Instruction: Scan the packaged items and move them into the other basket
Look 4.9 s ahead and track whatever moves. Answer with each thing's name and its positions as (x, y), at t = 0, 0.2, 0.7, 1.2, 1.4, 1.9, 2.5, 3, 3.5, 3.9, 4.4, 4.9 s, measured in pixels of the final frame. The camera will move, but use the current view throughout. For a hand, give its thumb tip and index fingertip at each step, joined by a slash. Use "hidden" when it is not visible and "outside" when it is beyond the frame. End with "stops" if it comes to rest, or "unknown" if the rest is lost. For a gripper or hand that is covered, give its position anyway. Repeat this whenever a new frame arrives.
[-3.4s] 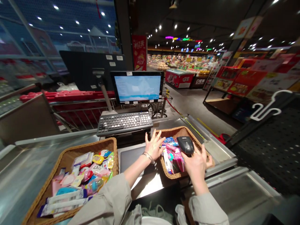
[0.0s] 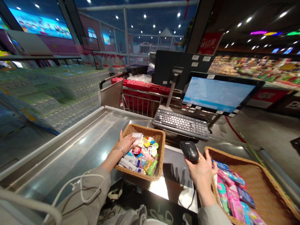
black handheld barcode scanner: (189, 151) (189, 152) (190, 153) (192, 154) (192, 154) (193, 156) (193, 157) (196, 159) (205, 163) (216, 167) (234, 176) (254, 188)
small white and yellow packet: (153, 151) (153, 151) (154, 138) (168, 138) (171, 139) (177, 140) (179, 140) (182, 140) (189, 143) (198, 148) (213, 154) (226, 164)
left hand: (136, 144)/(138, 140) (139, 142)/(142, 138) (150, 140)/(154, 135) (164, 141)/(167, 136) (169, 142)/(171, 136) (174, 143)/(176, 137) (176, 143)/(179, 137) (179, 143)/(181, 137) (185, 146)/(187, 140) (195, 150)/(198, 143) (208, 156)/(213, 150) (220, 164)/(226, 159)
right hand: (187, 155)/(191, 151) (187, 155)/(191, 152) (189, 158)/(192, 154) (191, 160)/(193, 155) (192, 161)/(193, 156) (194, 163)/(194, 159) (194, 164)/(193, 161) (196, 166)/(195, 162) (205, 168)/(206, 166) (215, 173)/(216, 169) (230, 180)/(234, 177) (247, 188)/(251, 189)

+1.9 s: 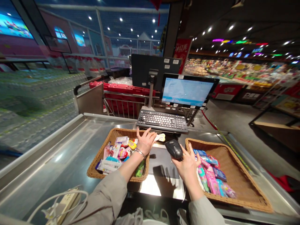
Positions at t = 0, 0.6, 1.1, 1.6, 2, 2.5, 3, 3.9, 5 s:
black handheld barcode scanner: (174, 149) (174, 150) (176, 152) (184, 153) (192, 155) (206, 159) (220, 165) (248, 182) (196, 153)
small white and yellow packet: (160, 137) (162, 137) (165, 137) (170, 139) (179, 141) (190, 144) (201, 151) (211, 162) hidden
left hand: (157, 140)/(158, 135) (159, 140)/(161, 134) (161, 140)/(163, 134) (167, 141)/(168, 135) (175, 143)/(177, 137) (186, 147)/(189, 141) (196, 151)/(199, 146) (205, 161)/(215, 157) (168, 150)/(171, 143)
right hand: (175, 156)/(175, 152) (175, 156)/(175, 153) (177, 158)/(176, 154) (184, 158)/(185, 156) (192, 160)/(193, 156) (203, 163)/(206, 160) (214, 166)/(219, 166) (242, 184)/(243, 186) (193, 156)/(195, 158)

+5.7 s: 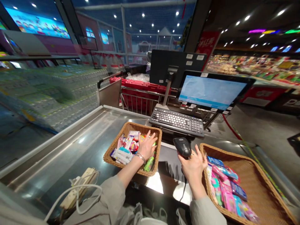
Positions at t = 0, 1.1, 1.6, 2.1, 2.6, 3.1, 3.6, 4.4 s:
black handheld barcode scanner: (182, 148) (176, 146) (178, 147) (179, 149) stops
long white package with blue end: hidden hidden hidden hidden (139, 144) (142, 146) (147, 143) (152, 134)
left hand: (155, 145)/(158, 139) (133, 140)/(132, 138) (135, 131)/(132, 124) (132, 136)/(129, 132) (139, 144)/(138, 142) (139, 148)/(138, 143) (144, 144)/(142, 142) (149, 135)/(149, 133)
right hand: (180, 151)/(182, 151) (173, 150)/(176, 150) (175, 151)/(178, 152) (176, 152)/(179, 152) (178, 152)/(181, 152) (179, 152)/(182, 152) stops

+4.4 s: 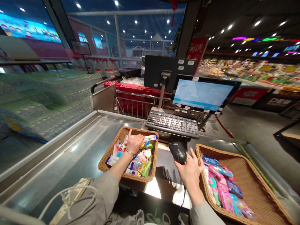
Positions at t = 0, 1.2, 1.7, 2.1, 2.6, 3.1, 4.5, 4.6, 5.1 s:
black handheld barcode scanner: (178, 152) (178, 155) (181, 155) (183, 156) (189, 158) (203, 165) (256, 197) (260, 201) (253, 195)
long white package with blue end: (149, 138) (165, 137) (168, 137) (170, 137) (175, 138) (185, 142) (217, 181) (220, 185) (220, 185)
left hand: (145, 139)/(146, 137) (161, 139)/(161, 137) (164, 139)/(165, 137) (166, 139)/(167, 137) (170, 139)/(171, 138) (182, 143)/(182, 141) unknown
right hand: (177, 157)/(179, 156) (179, 161)/(179, 157) (182, 162)/(181, 158) (184, 163)/(183, 159) (189, 165)/(190, 161) (201, 170)/(203, 167) (249, 198)/(254, 200) (252, 200)/(259, 203) (248, 196)/(251, 198)

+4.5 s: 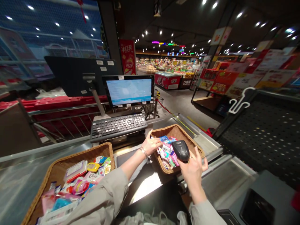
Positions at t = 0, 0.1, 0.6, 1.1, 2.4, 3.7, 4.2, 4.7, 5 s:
black handheld barcode scanner: (180, 151) (182, 151) (179, 150) (161, 147) (124, 156) (126, 155) (128, 155) stops
red and white egg-shaped candy: (81, 186) (81, 186) (81, 186) (81, 186) hidden (85, 179) (87, 179) (89, 173) (94, 166)
right hand: (177, 154)/(181, 153) (179, 154)/(183, 153) (177, 153)/(180, 152) (158, 151)/(162, 149) (124, 161)/(126, 158) (126, 161)/(127, 159) (128, 161)/(130, 158) stops

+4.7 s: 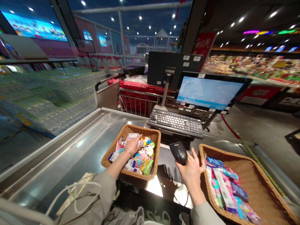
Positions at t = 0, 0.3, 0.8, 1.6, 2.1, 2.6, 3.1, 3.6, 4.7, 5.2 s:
black handheld barcode scanner: (179, 153) (179, 152) (180, 153) (180, 153) (177, 154) (175, 156) (175, 157) (179, 158) (204, 159) (229, 171)
red and white egg-shaped candy: (141, 144) (146, 141) (160, 144) (157, 142) (159, 142) (164, 140) (166, 141) (170, 141) (192, 145) (213, 156)
left hand: (139, 148)/(141, 135) (144, 145)/(147, 132) (157, 147)/(161, 137) (155, 146)/(158, 137) (157, 145)/(160, 137) (161, 144)/(164, 136) (164, 144)/(167, 136) (168, 144)/(171, 136) (185, 147)/(192, 140) (201, 157)/(211, 151)
right hand: (178, 158)/(179, 155) (179, 158)/(180, 154) (182, 160)/(182, 155) (181, 160)/(181, 155) (179, 161)/(178, 156) (179, 163)/(177, 157) (180, 165)/(178, 160) (183, 166)/(180, 161) (202, 165)/(204, 160) (224, 173)/(229, 173)

